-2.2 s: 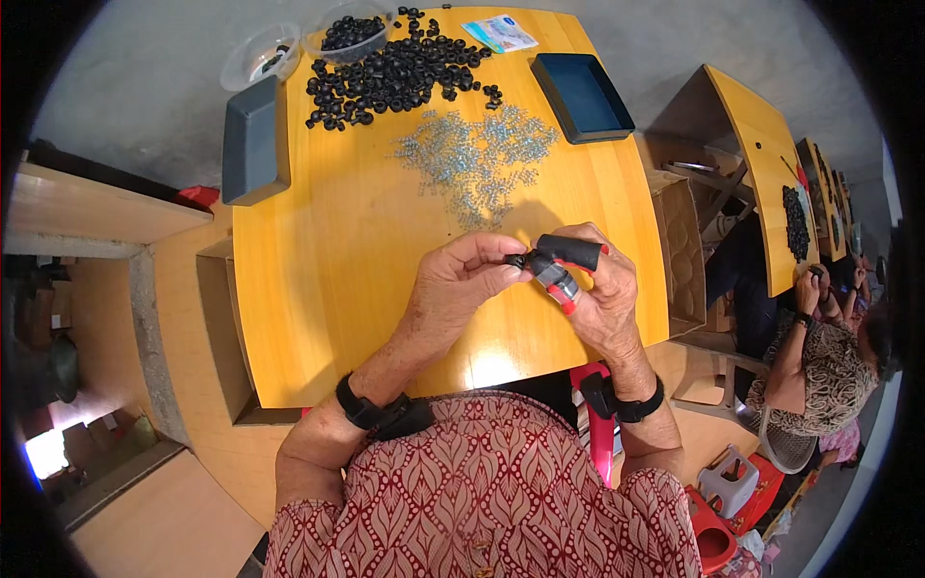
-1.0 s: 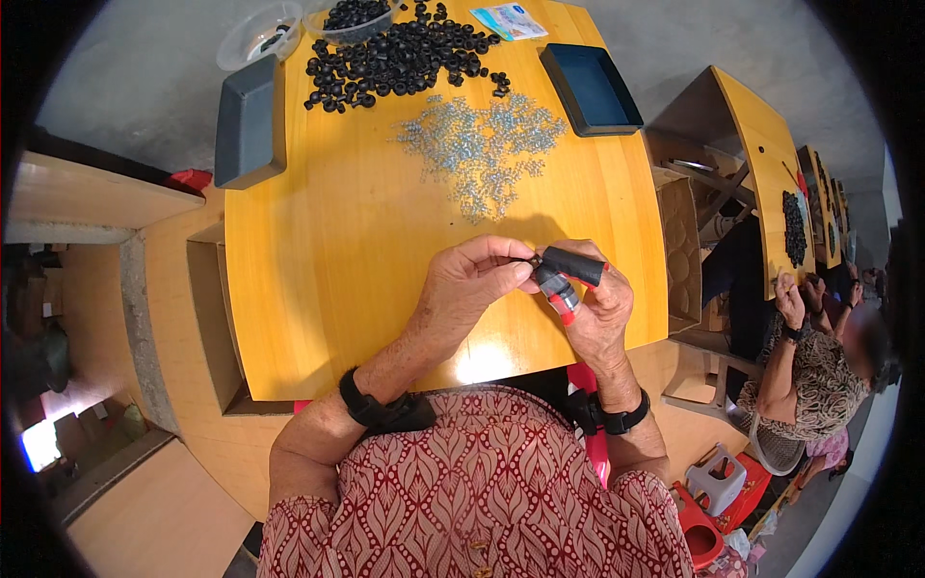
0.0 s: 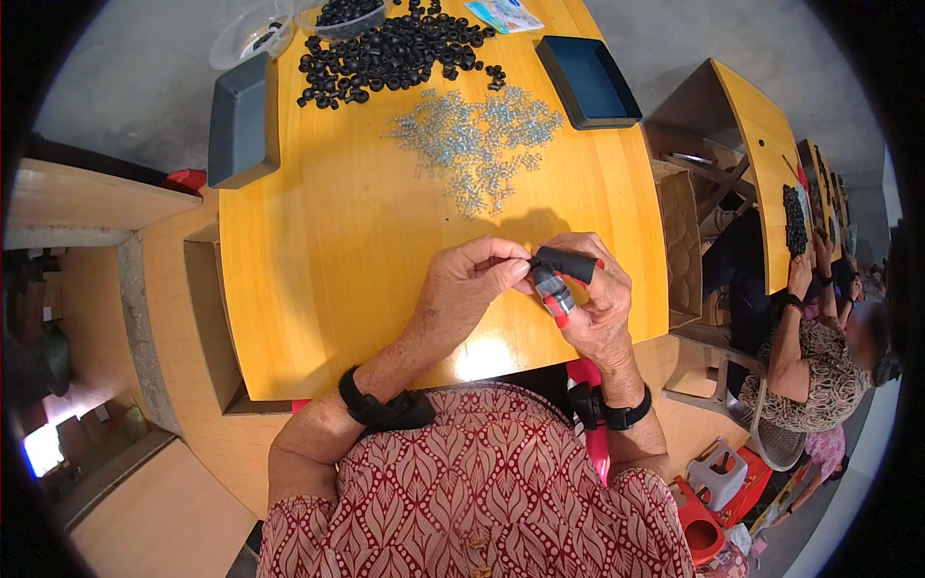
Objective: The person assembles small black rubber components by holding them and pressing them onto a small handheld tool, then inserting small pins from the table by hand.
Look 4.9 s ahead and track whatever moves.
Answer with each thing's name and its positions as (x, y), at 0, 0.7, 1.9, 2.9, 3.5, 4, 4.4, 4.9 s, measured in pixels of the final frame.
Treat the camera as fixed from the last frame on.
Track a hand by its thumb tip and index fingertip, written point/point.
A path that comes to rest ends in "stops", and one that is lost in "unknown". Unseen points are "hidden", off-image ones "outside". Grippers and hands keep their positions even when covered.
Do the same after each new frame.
left hand: (520, 266)/(529, 258) (522, 273)/(534, 254) (515, 270)/(519, 251) (522, 260)/(531, 254) (523, 260)/(530, 254) (523, 248)/(532, 252) (519, 245)/(526, 245) (520, 265)/(527, 260)
right hand: (538, 281)/(542, 259) (551, 278)/(557, 255) (533, 286)/(534, 259) (528, 278)/(538, 243) (530, 277)/(544, 250) (527, 269)/(545, 236) (529, 267)/(545, 240) (527, 278)/(544, 268)

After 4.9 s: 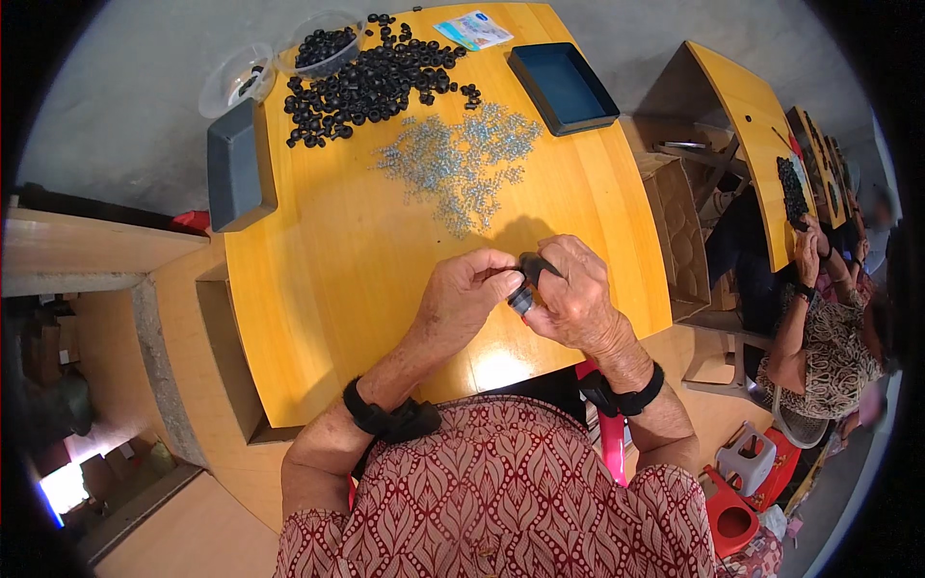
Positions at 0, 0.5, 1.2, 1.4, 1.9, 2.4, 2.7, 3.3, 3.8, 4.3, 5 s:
small black rubber component: (520, 270) (518, 258) (521, 261) (521, 263) (524, 254) (527, 245) (526, 246) (528, 265) (532, 263) (530, 253) hidden
left hand: (514, 278)/(521, 272) (514, 264)/(521, 259) (505, 234)/(517, 231) (512, 223)/(521, 220) (518, 218)/(538, 199) (500, 230)/(514, 233) (517, 254)/(526, 248) (518, 246)/(527, 244) (505, 226)/(527, 231) (519, 258)/(523, 257) (521, 239)/(536, 238)
right hand: (522, 290)/(537, 279) (518, 279)/(534, 263) (527, 275)/(540, 258) (525, 276)/(542, 262) (507, 297)/(511, 277) (530, 258)/(547, 239) (529, 264)/(541, 232) (533, 279)/(558, 268) (525, 271)/(546, 250) (524, 266)/(547, 248) (495, 301)/(505, 282)

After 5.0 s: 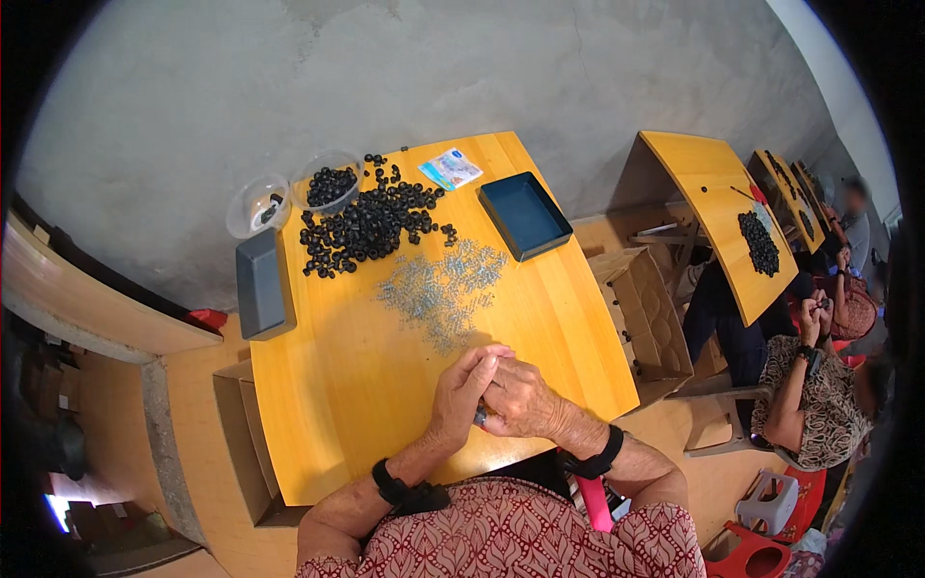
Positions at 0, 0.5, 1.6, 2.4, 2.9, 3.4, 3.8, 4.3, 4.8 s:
left hand: (492, 357)/(507, 354) (478, 343)/(497, 335) (469, 347)/(478, 336) (225, 402)/(212, 395) (282, 419)/(277, 399) (294, 427)/(281, 404) (309, 428)/(289, 400) (307, 421)/(287, 394) (305, 412)/(287, 387)
right hand: (476, 407)/(483, 391) (475, 405)/(484, 395) (502, 357)/(516, 349) (491, 372)/(490, 363) (535, 385)/(533, 365) (533, 388)/(531, 367) (530, 389)/(536, 374) (529, 383)/(529, 362) (525, 381)/(530, 367)

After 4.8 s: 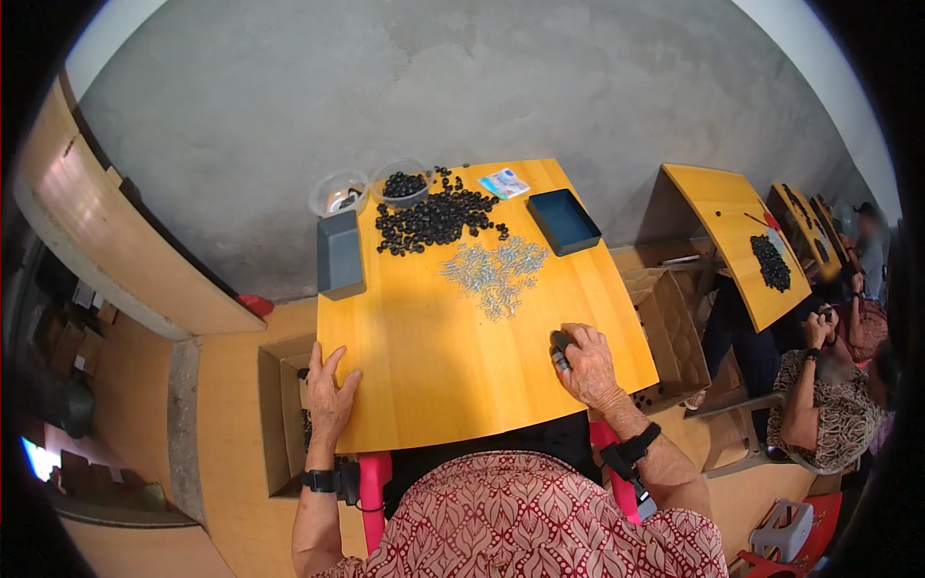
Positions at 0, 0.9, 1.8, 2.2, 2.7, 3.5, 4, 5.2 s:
right hand: (560, 361)/(565, 349) (558, 361)/(563, 349) (558, 356)/(561, 345) (556, 358)/(559, 343) (558, 358)/(561, 343) (561, 353)/(563, 338) (562, 351)/(565, 339) (608, 292)/(601, 281)

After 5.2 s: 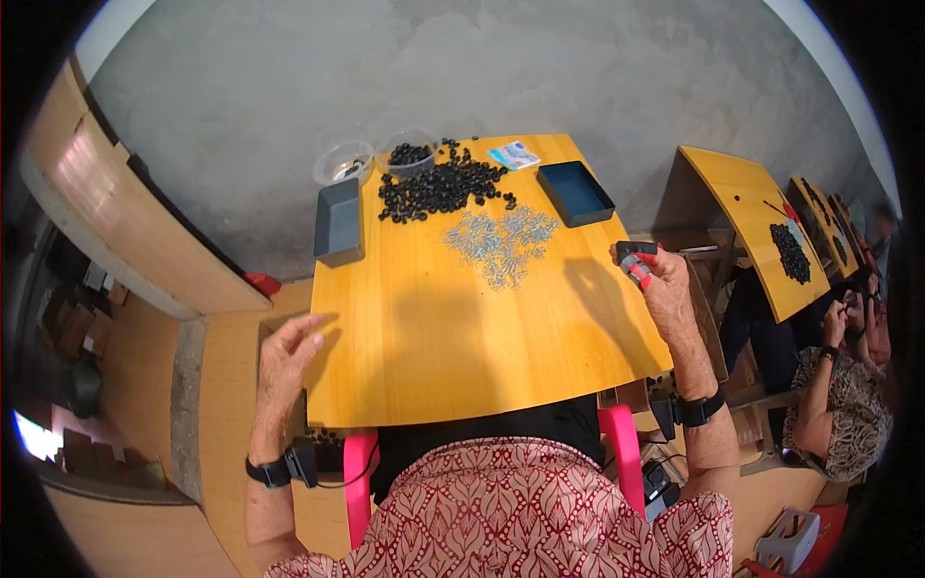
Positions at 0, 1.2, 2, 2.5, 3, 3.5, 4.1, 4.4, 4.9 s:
small black rubber component: hidden hidden hidden hidden hidden (488, 193) (490, 300) (491, 310) (489, 317)
left hand: (322, 337)/(322, 318) (374, 320)/(382, 309) (444, 326)/(451, 320) (448, 325)/(459, 322) (446, 323)/(453, 318) (441, 305)/(448, 297) (480, 302)/(487, 297) (474, 304)/(489, 305) (472, 308)/(484, 308)
right hand: (628, 263)/(620, 251) (594, 222)/(585, 216) (529, 184)/(536, 179) (518, 195)/(524, 181) (517, 202)/(524, 190) (502, 202)/(502, 189) (499, 317)/(496, 296) (497, 325)/(497, 304) (496, 331)/(496, 308)

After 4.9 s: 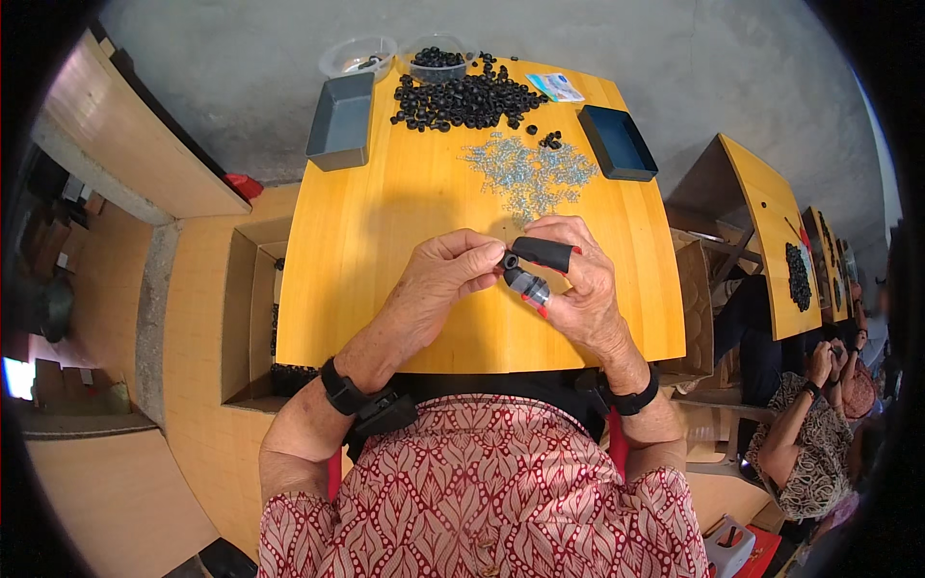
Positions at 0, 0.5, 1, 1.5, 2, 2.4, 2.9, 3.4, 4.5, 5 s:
small black rubber component: (509, 260) (512, 259) (486, 239) (476, 230) (466, 223) (462, 221) (439, 206) (424, 200) (439, 209) (474, 227)
left hand: (491, 247)/(502, 249) (497, 248)/(507, 251) (476, 237)/(486, 230) (465, 230)/(474, 224) (456, 222)/(466, 217) (451, 219)/(458, 212) (432, 208)/(438, 201) (417, 200)/(424, 195) (433, 210)/(438, 202) (459, 223)/(471, 215)
right hand: (514, 278)/(520, 251) (519, 278)/(522, 251) (603, 202)/(608, 180) (552, 222)/(559, 213) (573, 197)/(566, 183) (496, 186)/(493, 175) (482, 184)/(486, 172) (474, 181)/(481, 176) (478, 216)/(478, 201) (482, 210)/(475, 184)

